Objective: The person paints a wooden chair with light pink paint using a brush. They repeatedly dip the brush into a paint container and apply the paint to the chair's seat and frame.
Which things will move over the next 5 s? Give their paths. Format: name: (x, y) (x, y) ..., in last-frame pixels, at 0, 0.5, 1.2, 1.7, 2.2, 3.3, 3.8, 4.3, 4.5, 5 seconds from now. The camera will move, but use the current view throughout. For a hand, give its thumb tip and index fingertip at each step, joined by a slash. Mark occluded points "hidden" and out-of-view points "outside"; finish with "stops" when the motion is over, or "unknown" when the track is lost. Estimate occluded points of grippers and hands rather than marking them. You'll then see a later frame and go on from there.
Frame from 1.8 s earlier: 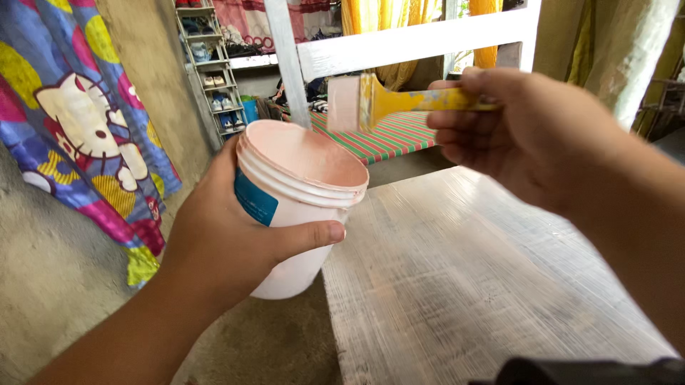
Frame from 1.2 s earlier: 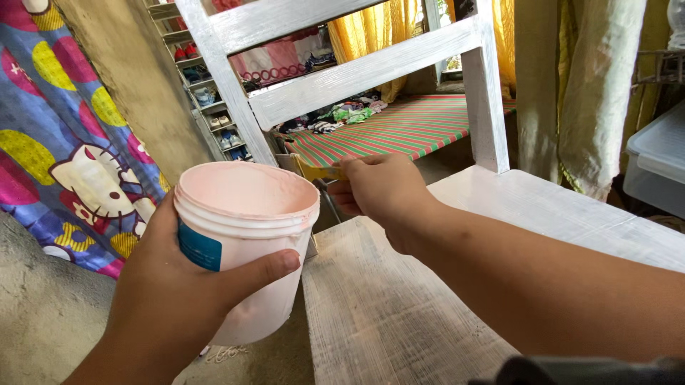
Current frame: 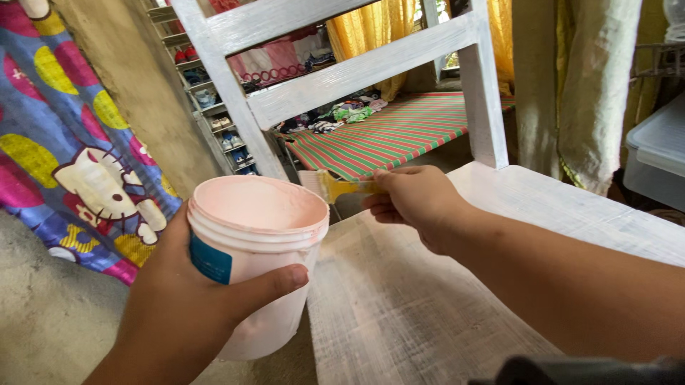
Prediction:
white paint tub with blue label: (257, 265) (241, 290) (235, 293) (236, 279) (221, 278) (236, 274) (236, 277) (241, 276) (226, 285) (235, 282)
yellow-handled paintbrush: (352, 187) (364, 188) (351, 214) (352, 217) (355, 215) (361, 195) (357, 194) (352, 202) (361, 207) (371, 202)
left hand: (300, 277)/(251, 208) (278, 300)/(222, 228) (271, 303)/(223, 235) (270, 289)/(223, 219) (254, 285)/(217, 221) (268, 285)/(236, 219) (263, 289)/(222, 230) (267, 290)/(217, 232) (266, 292)/(225, 223) (271, 290)/(228, 224)
right hand: (378, 172)/(365, 185) (381, 173)/(372, 188) (368, 200)/(362, 209) (375, 201)/(368, 214) (375, 201)/(368, 212) (376, 178)/(372, 196) (366, 179)/(365, 190) (357, 187)/(361, 201) (377, 184)/(379, 201) (384, 185)/(389, 202)

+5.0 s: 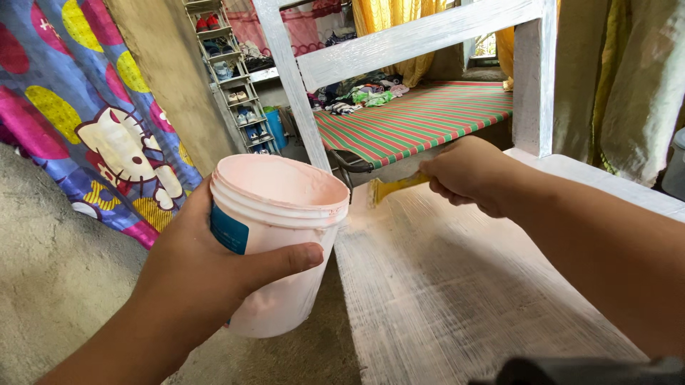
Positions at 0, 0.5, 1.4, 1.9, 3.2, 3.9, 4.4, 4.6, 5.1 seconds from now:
white paint tub with blue label: (276, 244) (272, 244) (281, 248) (280, 253) (285, 253) (286, 256) (293, 260) stops
yellow-handled paintbrush: (404, 183) (406, 154) (382, 174) (388, 162) (387, 148) (379, 153) (372, 116) (396, 117) (385, 161)
left hand: (314, 254)/(269, 187) (306, 257)/(264, 189) (316, 262)/(267, 193) (314, 267)/(272, 200) (311, 269)/(267, 202) (318, 269)/(275, 203) (324, 273)/(275, 201) stops
right hand: (420, 167)/(423, 184) (427, 128)/(430, 138) (396, 128)/(390, 150) (405, 125)/(398, 145) (404, 118)/(395, 131) (399, 125)/(390, 137) (400, 97)/(389, 104) (431, 114)/(420, 113) (410, 128)/(399, 142)

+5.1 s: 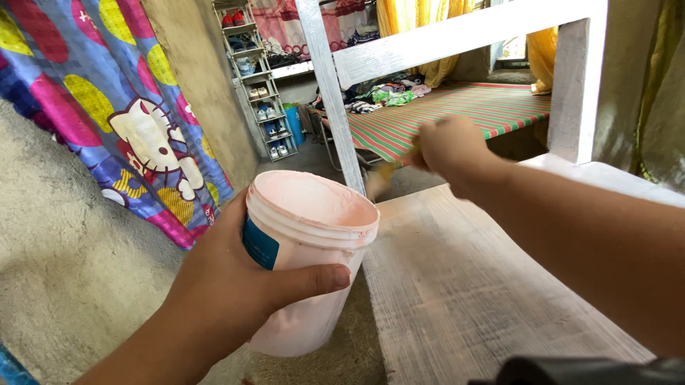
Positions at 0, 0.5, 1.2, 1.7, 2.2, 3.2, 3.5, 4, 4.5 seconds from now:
white paint tub with blue label: (307, 262) (307, 265) (302, 264) (303, 265) (302, 265) (308, 271) (313, 271) (306, 251) (316, 250)
yellow-handled paintbrush: (400, 164) (392, 117) (386, 137) (387, 96) (398, 161) (403, 101) (397, 149) (410, 148) (391, 87)
left hand: (339, 278)/(293, 200) (343, 281)/(295, 200) (338, 281)/(290, 200) (340, 280)/(292, 200) (335, 279)/(286, 198) (344, 286)/(298, 206) (344, 284)/(295, 207) (322, 253)/(304, 197) (335, 257)/(308, 194)
right hand: (427, 132)/(415, 146) (427, 133)/(409, 125) (432, 135)/(418, 133) (435, 96)/(418, 95) (438, 152)/(429, 150) (450, 81)/(439, 86) (418, 122)/(410, 136) (424, 145)/(416, 143) (403, 81)/(395, 76)

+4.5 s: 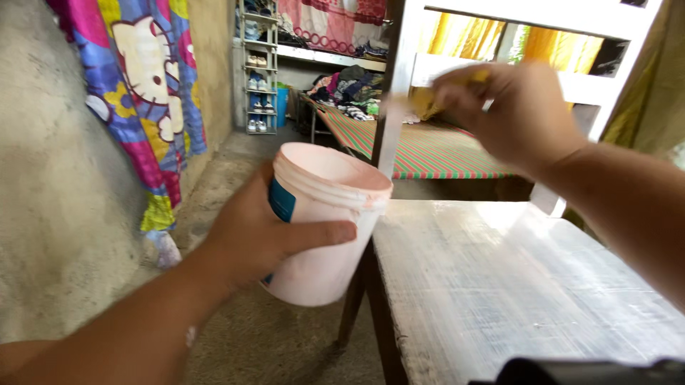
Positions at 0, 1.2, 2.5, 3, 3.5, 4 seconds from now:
white paint tub with blue label: (323, 222) (287, 205) (303, 212) (322, 213) (326, 232) (330, 207)
yellow-handled paintbrush: (432, 96) hidden hidden (440, 259) (481, 240) (559, 190)
left hand: (346, 233)/(326, 168) (305, 206)/(280, 151) (324, 217)/(287, 159) (346, 228)/(313, 154) (353, 260)/(322, 165) (361, 236)/(323, 131)
right hand: (445, 95)/(438, 88) (445, 35)/(434, 29) unknown

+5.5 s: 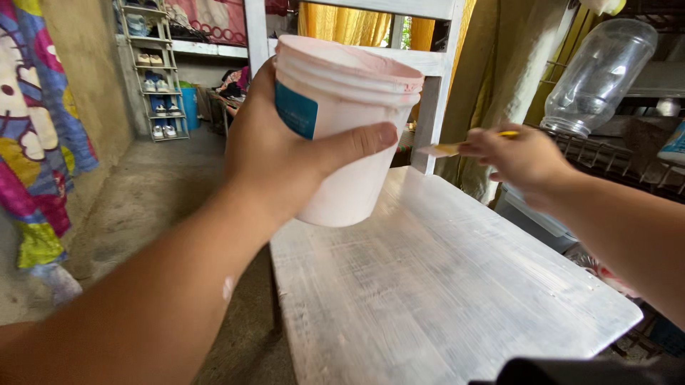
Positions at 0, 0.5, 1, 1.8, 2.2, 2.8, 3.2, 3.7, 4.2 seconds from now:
white paint tub with blue label: (342, 130) (321, 152) (295, 148) (271, 146) (268, 151) (262, 148) (255, 149) (242, 154) (231, 160)
yellow-handled paintbrush: (467, 145) (435, 180) (438, 171) (419, 149) (413, 158) (449, 160) (423, 173) (408, 173) (409, 176)
left hand: (388, 140)/(333, 61) (361, 165)/(312, 101) (331, 162)/(280, 87) (308, 158)/(260, 85) (307, 163)/(260, 88) (295, 164)/(257, 93) (285, 166)/(245, 96) (277, 182)/(219, 91) (265, 186)/(208, 98)
right hand: (475, 135)/(474, 144) (437, 171)/(443, 178) (442, 156)/(449, 163) (424, 136)/(428, 144) (415, 140)/(420, 149) (439, 131)/(445, 146) (417, 145)/(423, 158) (401, 147)/(408, 157) (404, 151)/(410, 164)

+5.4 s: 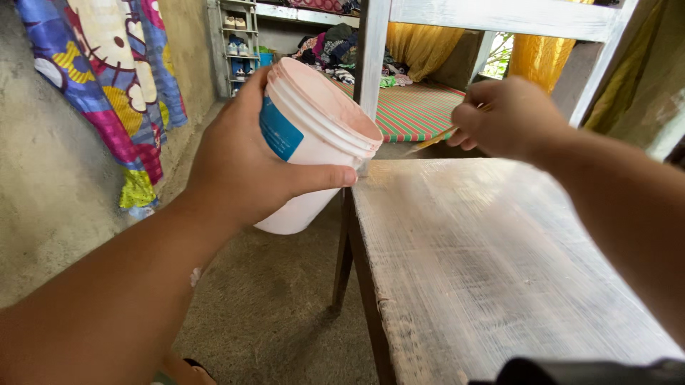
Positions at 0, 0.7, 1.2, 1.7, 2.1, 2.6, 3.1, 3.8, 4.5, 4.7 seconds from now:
white paint tub with blue label: (310, 147) (308, 141) (314, 145) (349, 132) (341, 135) (348, 133) (344, 131) (320, 140) stops
yellow-handled paintbrush: (445, 135) (441, 159) (460, 138) (391, 94) (439, 94) (467, 94) (508, 87) (430, 155) (429, 140) (435, 163)
left hand: (351, 185)/(290, 65) (347, 180)/(284, 64) (353, 194)/(296, 60) (377, 213)/(327, 46) (372, 203)/(319, 46) (379, 203)/(330, 50) (375, 198)/(315, 43) (357, 185)/(296, 56) (351, 186)/(288, 56) (350, 188)/(290, 59)
right hand: (462, 113)/(465, 126) (442, 130)/(453, 147) (473, 102)/(478, 119) (369, 113)/(380, 102) (444, 72)/(447, 73) (487, 67)/(488, 73) (553, 55)/(553, 59) (435, 152)/(447, 155) (435, 131)/(444, 139) (439, 147)/(447, 159)

